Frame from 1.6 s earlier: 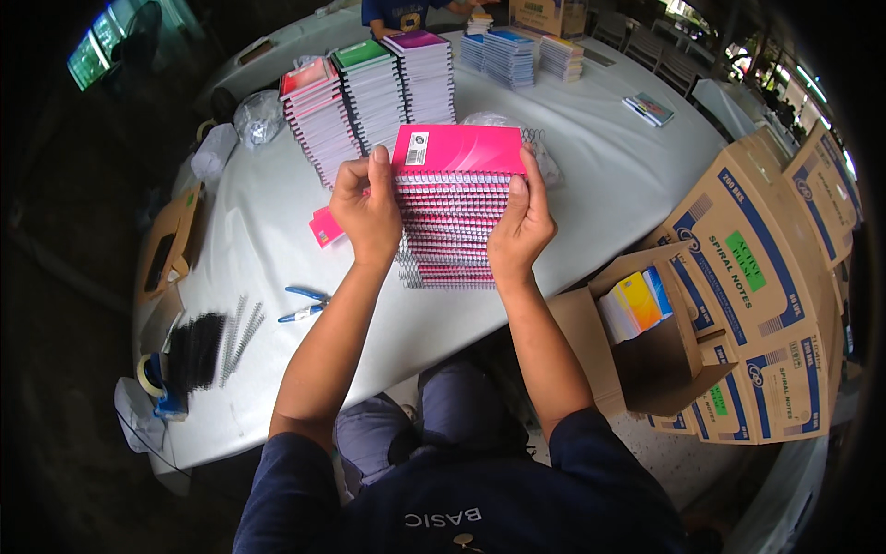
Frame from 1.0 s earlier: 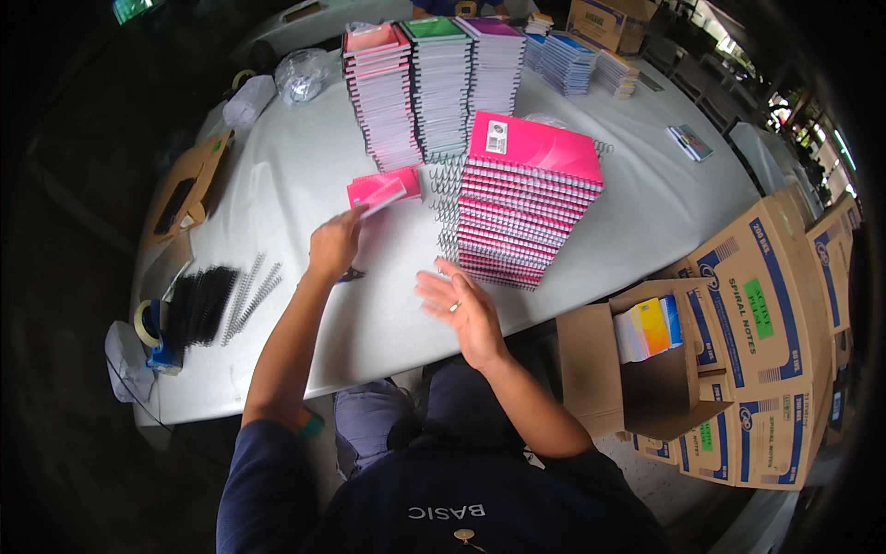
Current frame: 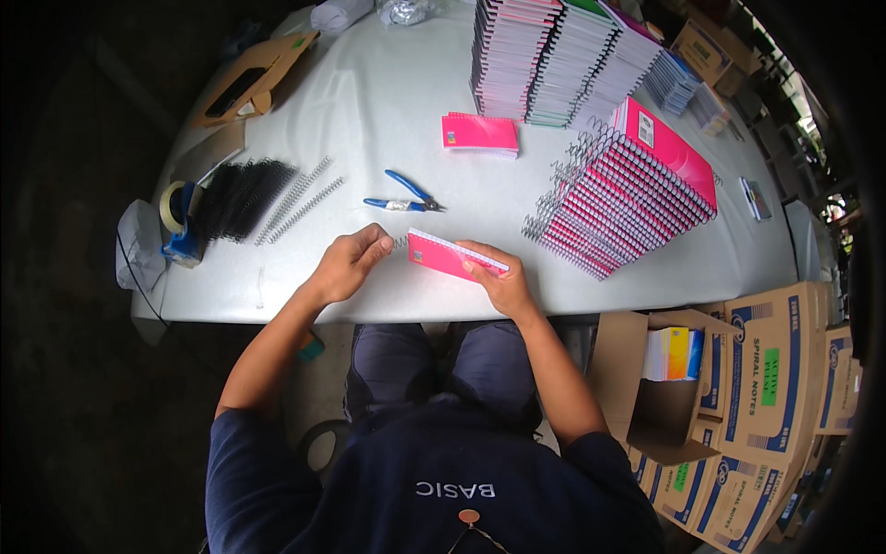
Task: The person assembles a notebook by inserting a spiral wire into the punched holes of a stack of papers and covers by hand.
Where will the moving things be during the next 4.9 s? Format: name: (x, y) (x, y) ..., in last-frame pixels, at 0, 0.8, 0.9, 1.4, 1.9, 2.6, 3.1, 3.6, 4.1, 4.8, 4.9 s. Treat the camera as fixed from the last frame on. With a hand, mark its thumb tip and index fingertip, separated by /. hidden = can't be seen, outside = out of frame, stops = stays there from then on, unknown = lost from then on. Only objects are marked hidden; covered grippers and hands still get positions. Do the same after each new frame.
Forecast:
pink notebook: (454, 256) (450, 271) (450, 276) (429, 309) (437, 309) (444, 316) (423, 270) (423, 271) (549, 269) (677, 155) (673, 149)
black spiral wire: (385, 245) (377, 206) (373, 247) (376, 275) (388, 273) (420, 293) (410, 254) (408, 258) (556, 239) (699, 145) (699, 141)
left hand: (386, 240)/(381, 250) (424, 271)/(417, 210) (428, 331)/(418, 262) (423, 320)/(378, 240) (432, 367)/(421, 289) (463, 355)/(450, 280) (457, 297)/(464, 284) (457, 292)/(464, 280) (523, 254)/(524, 218) (680, 158)/(689, 136) (660, 135)/(650, 112)
right hand: (465, 264)/(457, 246) (460, 279)/(450, 256) (459, 285)/(449, 262) (447, 311)/(432, 290) (445, 314)/(434, 293) (430, 316)/(426, 285) (434, 290)/(444, 266) (438, 281)/(445, 263) (572, 275)/(581, 242) (732, 215)/(722, 190) (720, 196)/(714, 176)

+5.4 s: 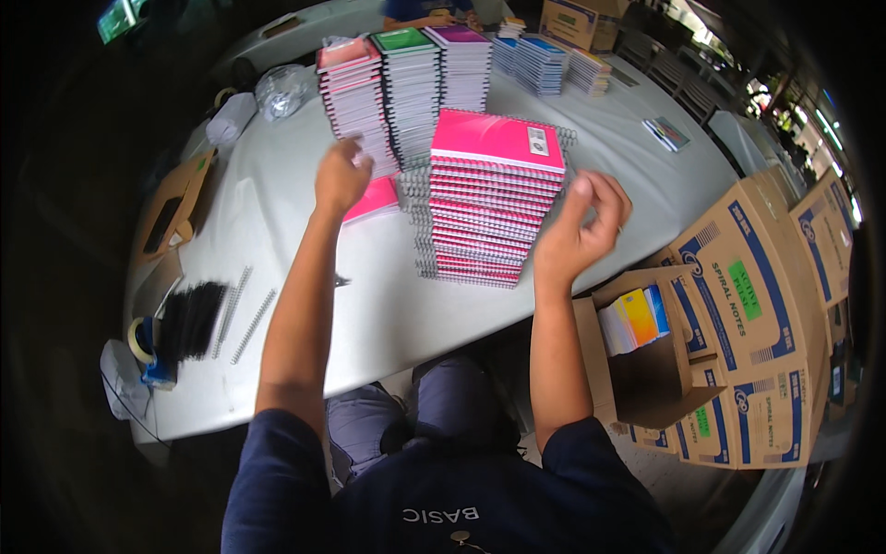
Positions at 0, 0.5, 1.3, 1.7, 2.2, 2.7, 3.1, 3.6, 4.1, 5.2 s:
pink notebook: (370, 199) (383, 328) (372, 327) (370, 330) (368, 346) (366, 372) (346, 384) (341, 381) (348, 361) (354, 345)
black spiral wire: (255, 325) (255, 325) (298, 333) (295, 326) (298, 329) (302, 357) (303, 366) (320, 368) (321, 346) (338, 338)
left hand: (368, 159)/(358, 145) (345, 341)/(353, 318) (306, 323)/(312, 342) (311, 319)/(313, 331) (365, 374)/(337, 325) (338, 380)/(279, 331) (357, 407)/(306, 351) (359, 394)/(295, 350) (397, 421)/(362, 366) (376, 344)/(375, 334)
right hand: (570, 182)/(575, 176) (401, 297)/(381, 297) (379, 328)/(368, 315) (379, 334)/(367, 319) (380, 347)/(366, 330) (371, 375)/(352, 361) (362, 387)/(337, 371) (352, 390)/(336, 370) (357, 371)/(344, 347) (360, 354)/(358, 346)

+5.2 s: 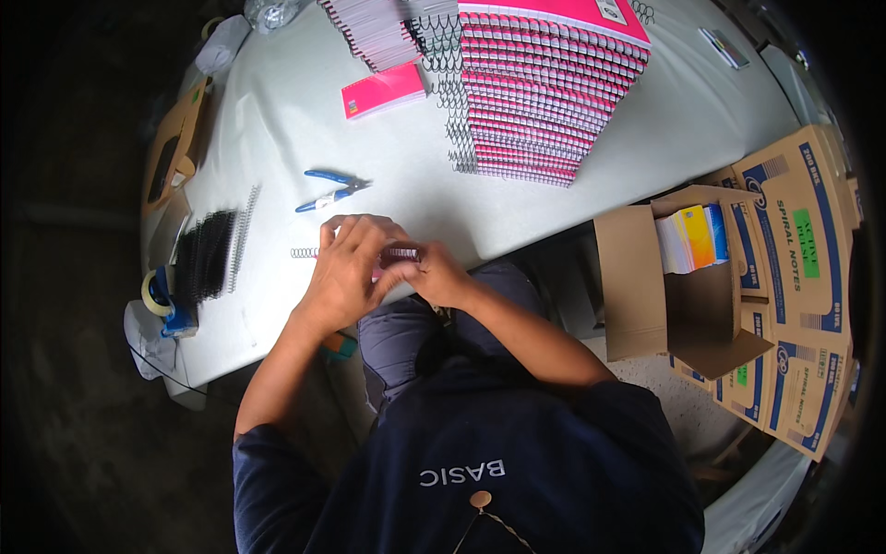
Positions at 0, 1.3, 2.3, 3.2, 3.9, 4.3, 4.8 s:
pink notebook: (377, 259) outside outside stops
pink notebook: (382, 90) (382, 90) (385, 132) (387, 242) (386, 244) (386, 246) (380, 283)
black spiral wire: (356, 253) (542, 27) (543, 40) hidden hidden hidden hidden
black spiral wire: (244, 238) (244, 238) (244, 238) (268, 229) (296, 271) (277, 251) (324, 261)
left hand: (402, 258)/(400, 245) (483, 25)/outside (367, 168)/(371, 154) (269, 204)/(272, 208) (326, 232)/(331, 246) (348, 237)/(330, 191) (403, 336)/(361, 274)
right hand: (386, 268)/(383, 259) (649, 45)/(634, 3) (467, 184)/(451, 180) (405, 237)/(390, 225) (405, 244)/(388, 229) (407, 246)/(391, 230) (404, 279)/(377, 266)

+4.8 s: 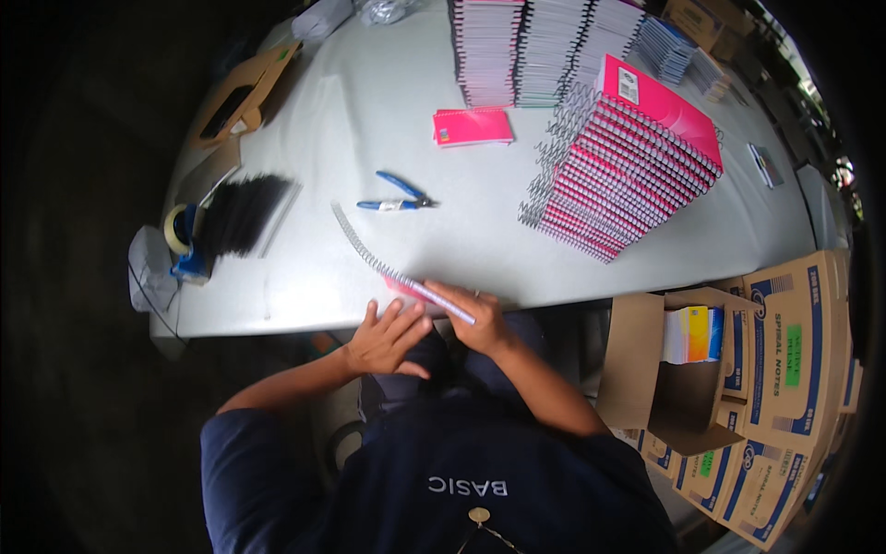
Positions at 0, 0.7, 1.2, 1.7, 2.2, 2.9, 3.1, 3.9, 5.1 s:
pink notebook: (431, 298) (430, 304) (419, 305) (440, 290) (446, 276) (717, 17) (693, 112) (664, 106) (664, 106)
pink notebook: (473, 126) (473, 126) (473, 126) (473, 126) (473, 126) (473, 126) (473, 126) (472, 116) (449, 263)
black spiral wire: (374, 260) (389, 270) (394, 279) (423, 271) (433, 265) (738, 27) (728, 104) (689, 82) hidden
left hand: (422, 355)/(406, 284) (433, 358)/(419, 299) (428, 359)/(411, 295) (463, 300)/(468, 287) (466, 297)/(474, 283) (676, 34)/(674, 6) (668, 95)/(655, 70) (468, 140)/(472, 122) (292, 215)/(282, 214)
right hand: (446, 302)/(429, 282) (436, 310)/(429, 286) (418, 311)/(419, 268) (434, 294)/(443, 259) (439, 288)/(451, 255) (752, 145)/(750, 135) (731, 150)/(722, 132) (683, 210)/(693, 213) (450, 269)/(441, 251)

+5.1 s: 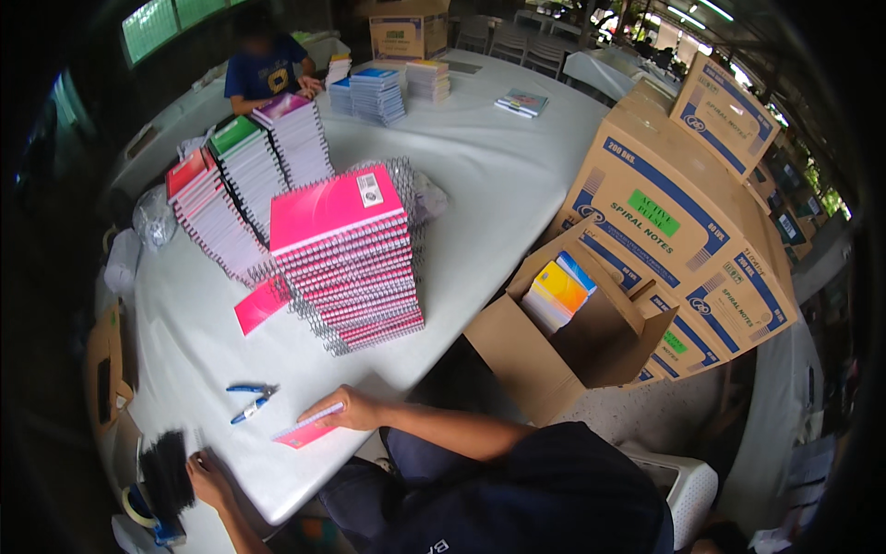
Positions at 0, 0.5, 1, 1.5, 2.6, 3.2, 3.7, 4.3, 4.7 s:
pink notebook: (310, 427) (316, 420) (319, 419) (322, 429) (322, 456) (303, 455) (302, 444) (317, 217) (331, 197)
black spiral wire: (201, 457) (261, 448) (262, 442) (236, 434) (276, 454) (288, 451) (286, 442) (301, 216) (328, 228)
left hand: (200, 452)/(194, 455) (265, 441)/(275, 448) (269, 442)/(273, 443) (287, 436)/(255, 407) (384, 502)/(328, 452) (391, 489)/(341, 449) (337, 443)/(333, 432) (275, 231)/(259, 209) (262, 221)/(259, 223)
right hand: (319, 426)/(303, 419) (322, 419)/(308, 411) (326, 416)/(312, 409) (332, 430)/(314, 422) (339, 452)/(313, 436) (329, 462)/(305, 425) (329, 443)/(306, 406) (380, 219)/(391, 183) (387, 192)/(393, 158)

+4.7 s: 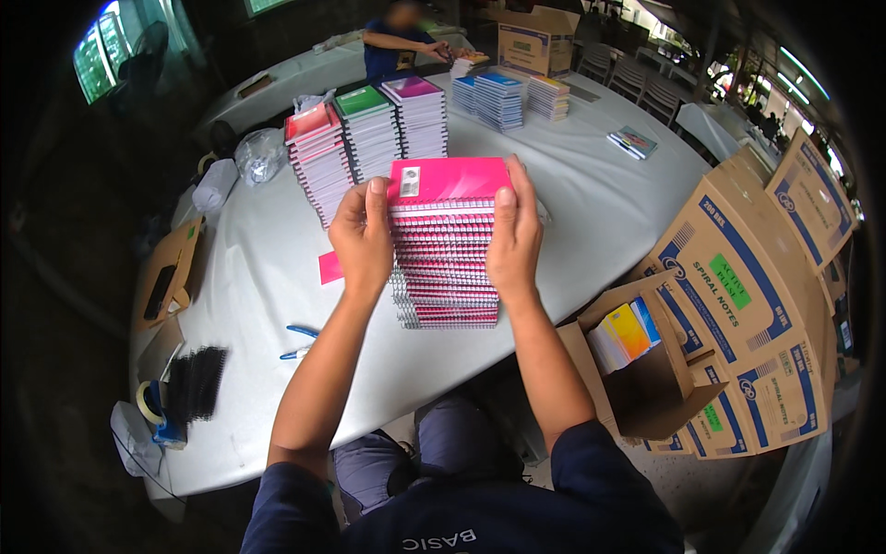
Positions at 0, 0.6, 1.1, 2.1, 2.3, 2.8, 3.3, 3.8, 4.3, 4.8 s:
pink notebook: (331, 267) (331, 267) (327, 338) (234, 429) (275, 415) (286, 410) stops
black spiral wire: hidden hidden hidden hidden hidden hidden (233, 394) (293, 405) (291, 413) (280, 393)
left hand: (379, 184)/(374, 185) (337, 243)/(334, 223) (364, 350)/(367, 341) (337, 410)/(330, 398) (339, 399)/(321, 386) (245, 365)/(237, 357) (228, 378)/(221, 385) (306, 389)/(302, 393) (312, 405)/(294, 396) (283, 387)/(286, 383)
right hand: (501, 190)/(511, 161) (539, 290)/(552, 259) (430, 425)/(420, 410) (368, 388)/(386, 330) (382, 389)/(375, 372) (373, 387)/(360, 377) stops

